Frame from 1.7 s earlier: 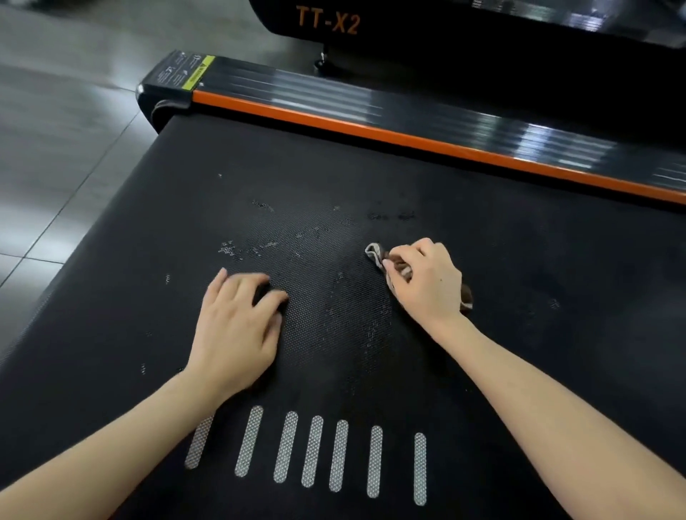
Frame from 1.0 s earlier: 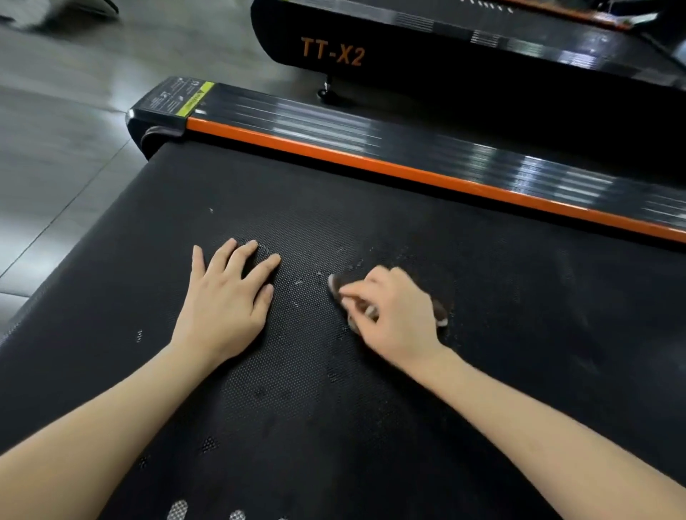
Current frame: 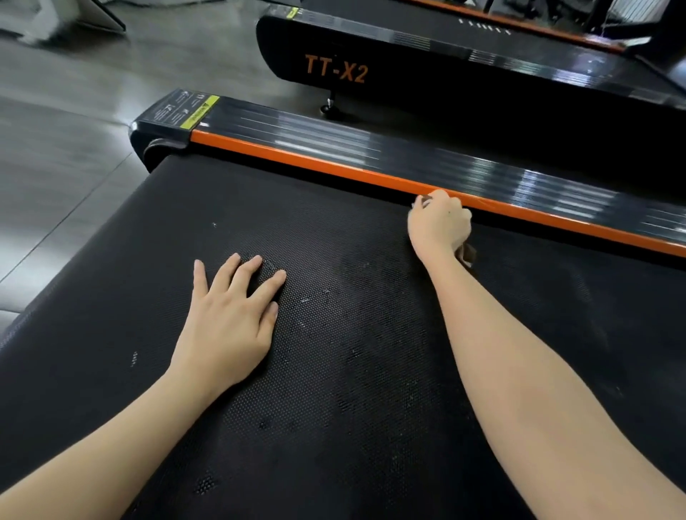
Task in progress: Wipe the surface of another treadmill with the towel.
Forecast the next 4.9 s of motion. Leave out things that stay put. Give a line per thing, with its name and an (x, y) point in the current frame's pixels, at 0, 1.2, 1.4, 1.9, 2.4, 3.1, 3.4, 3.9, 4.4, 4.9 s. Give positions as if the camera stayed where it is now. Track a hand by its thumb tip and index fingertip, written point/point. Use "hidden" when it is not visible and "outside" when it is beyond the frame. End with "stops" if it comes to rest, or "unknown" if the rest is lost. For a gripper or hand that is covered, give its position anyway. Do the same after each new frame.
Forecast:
brown towel with light trim: (448, 231) (359, 292) (334, 417) (319, 504) outside (294, 468) (290, 391) outside outside (289, 376)
left hand: (275, 302)/(278, 279) (274, 299)/(279, 270) (273, 296)/(278, 267) (148, 466)/(165, 407) (140, 477)/(156, 415) (140, 470)/(160, 414) (141, 468)/(159, 411) (145, 483)/(170, 427) (105, 463)/(142, 414) (100, 316)/(122, 291)
right hand: (424, 196)/(433, 201) (323, 277)/(339, 276) (291, 408)/(311, 404) (270, 498)/(289, 489) outside (258, 453)/(275, 448) (261, 375)/(279, 373) outside outside (272, 351)/(289, 352)

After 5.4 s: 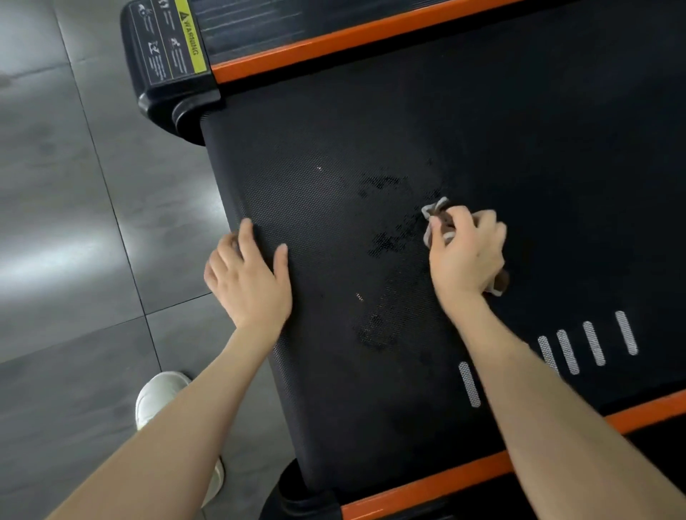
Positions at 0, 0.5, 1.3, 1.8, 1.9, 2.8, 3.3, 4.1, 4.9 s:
brown towel with light trim: (454, 236) (452, 206) (460, 188) (401, 182) (427, 128) (346, 149) (337, 157) (424, 28) (339, 105)
left hand: (278, 246)/(246, 226) (267, 221)/(228, 208) (266, 224)/(227, 212) (268, 222)/(226, 208) (267, 222)/(226, 209) (249, 151)/(228, 124) (261, 147)/(229, 121) stops
right hand: (439, 222)/(451, 223) (433, 194)/(445, 196) (441, 174)/(455, 169) (384, 182)/(376, 158) (409, 115)/(412, 94) (325, 141)/(326, 123) (319, 152)/(319, 140) (399, 35)/(442, 8) (330, 113)/(340, 89)

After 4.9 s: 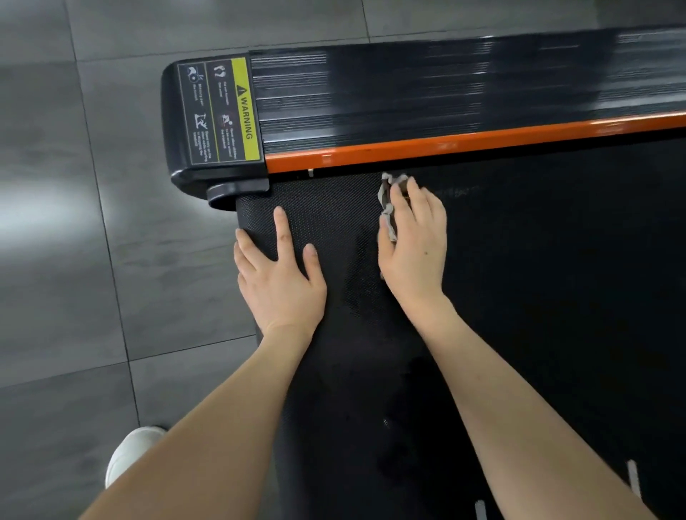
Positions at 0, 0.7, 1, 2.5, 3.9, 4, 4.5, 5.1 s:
brown towel with light trim: (394, 209) (360, 318) (331, 213) (368, 463) (396, 505) outside outside outside
left hand: (304, 244)/(274, 209) (298, 256)/(263, 215) (280, 305)/(245, 252) (301, 395)/(300, 353) (320, 446)/(303, 392) (315, 433)/(301, 392) stops
right hand: (385, 218)/(398, 191) (354, 334)/(354, 306) (333, 223)/(331, 201) (348, 477)/(344, 442) (370, 516)/(383, 480) outside/(373, 514) outside/(392, 511) outside/(411, 505)

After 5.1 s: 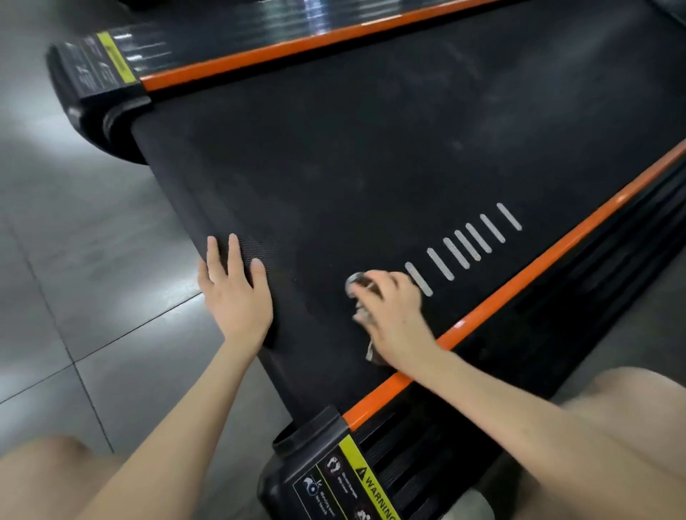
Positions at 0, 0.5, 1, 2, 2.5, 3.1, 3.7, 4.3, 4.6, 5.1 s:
brown towel with light trim: (370, 309) (344, 219) (284, 246) (180, 188) (166, 121) (248, 207) (295, 333) (332, 302) (303, 191) (321, 303)
left hand: (254, 260)/(230, 238) (255, 259)/(201, 242) (243, 271)/(205, 240) (171, 253)/(170, 240) (213, 228)/(181, 219) (210, 227)/(185, 217) (249, 254)/(235, 224) (256, 250)/(252, 222) (258, 249)/(252, 221) (254, 254)/(250, 237)
right hand: (364, 312)/(359, 290) (321, 239)/(333, 205) (275, 255)/(269, 237) (171, 201)/(165, 188) (153, 124)/(152, 116) (237, 210)/(234, 195) (290, 352)/(278, 324) (312, 305)/(317, 287) (290, 195)/(296, 182) (307, 289)/(307, 265)

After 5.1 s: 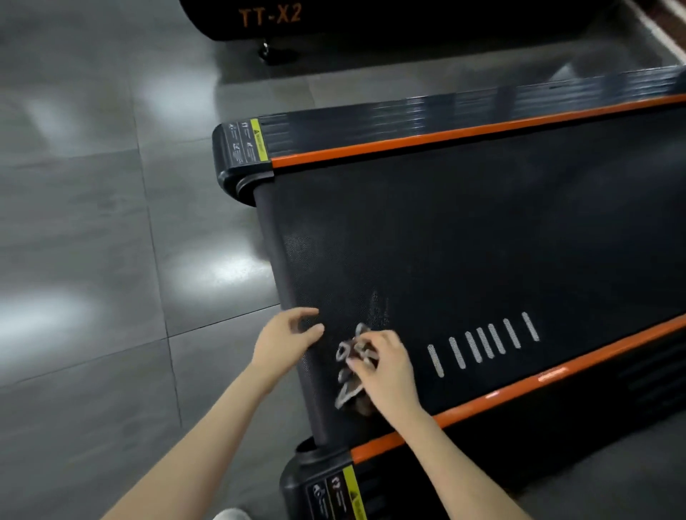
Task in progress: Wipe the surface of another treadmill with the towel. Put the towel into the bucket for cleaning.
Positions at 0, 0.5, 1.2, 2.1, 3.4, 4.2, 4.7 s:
brown towel with light trim: (357, 370) (191, 478) hidden hidden outside outside outside
left hand: (322, 326)/(322, 311) outside/(160, 418) unknown
right hand: (350, 357)/(354, 340) (201, 433)/(218, 392) unknown

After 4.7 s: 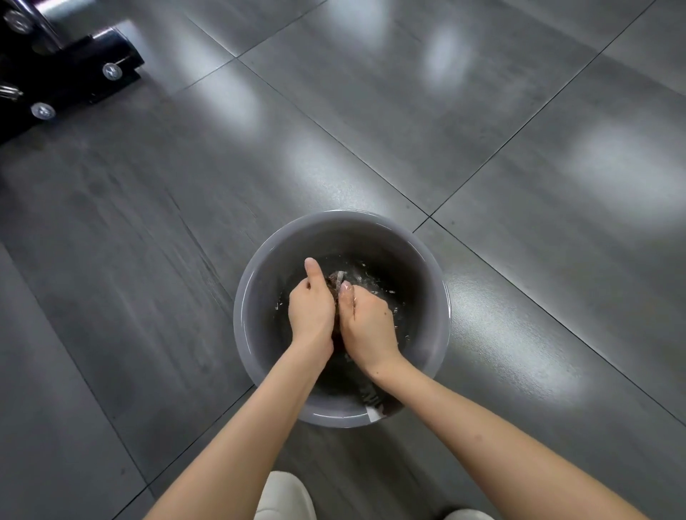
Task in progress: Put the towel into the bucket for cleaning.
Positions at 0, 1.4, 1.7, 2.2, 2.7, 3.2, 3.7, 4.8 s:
brown towel with light trim: (337, 300) (353, 290) (349, 300) (339, 312) (339, 307) (339, 296) (334, 305) (492, 244)
left hand: (306, 256)/(336, 280) (341, 251)/(359, 243) (320, 242)/(353, 278) (283, 253)/(319, 285) (289, 235)/(326, 277) (317, 243)/(347, 261) (312, 256)/(333, 286) (442, 132)/(418, 205)
right hand: (343, 283)/(344, 314) (366, 266)/(340, 274) (370, 266)/(341, 284) (360, 271)/(345, 285) (380, 271)/(340, 276) (358, 259)/(327, 279) (355, 273)/(340, 301) (611, 221)/(558, 239)

